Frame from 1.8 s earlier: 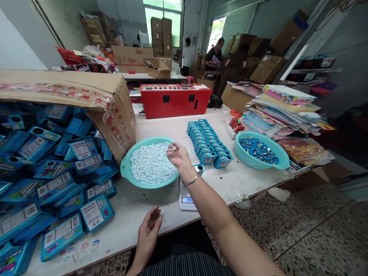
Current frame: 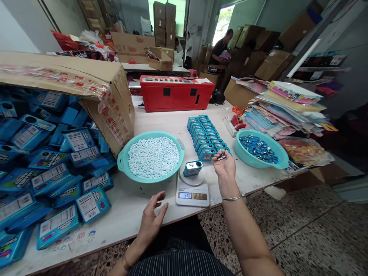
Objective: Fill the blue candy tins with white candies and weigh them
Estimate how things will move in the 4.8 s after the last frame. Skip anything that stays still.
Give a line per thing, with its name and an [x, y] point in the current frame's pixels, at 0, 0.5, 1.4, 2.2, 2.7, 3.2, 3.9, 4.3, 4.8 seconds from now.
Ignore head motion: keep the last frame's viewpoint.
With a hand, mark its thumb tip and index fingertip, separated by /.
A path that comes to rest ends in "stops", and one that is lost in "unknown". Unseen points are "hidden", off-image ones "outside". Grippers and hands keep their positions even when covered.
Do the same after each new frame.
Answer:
blue candy tin: [193, 168] [193, 168] [193, 168] [199, 167] [204, 168] [206, 166] [214, 157] [213, 146] [210, 139]
small handful of white candies: [221, 157] [207, 157] [209, 155] hidden hidden hidden hidden hidden hidden
left hand: [166, 203]/[165, 194] [178, 190]/[177, 179] [174, 192]/[172, 181] [192, 167]/[195, 168] [199, 163]/[202, 166] [204, 168]/[206, 162] [209, 163]/[211, 145] [210, 153]/[211, 136] [208, 158]/[203, 136]
right hand: [223, 150]/[223, 152] [209, 149]/[210, 149] [212, 151]/[214, 149] [220, 159]/[218, 161] [207, 161]/[204, 162] [222, 167]/[219, 166] [226, 157]/[225, 157] [224, 146]/[223, 148] [221, 146]/[221, 149]

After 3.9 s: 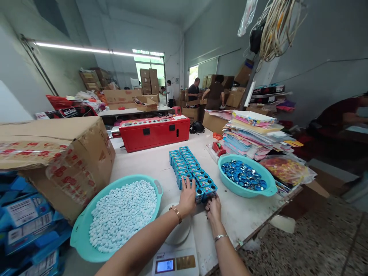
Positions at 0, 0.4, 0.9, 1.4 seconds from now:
blue candy tin: [198, 195] [196, 181] [184, 178] hidden
left hand: [194, 203]/[193, 180] [194, 189]/[192, 169] [184, 202]/[176, 175] outside
right hand: [211, 191]/[212, 190] [208, 178]/[208, 180] [202, 180]/[204, 183] [124, 203]/[130, 191]

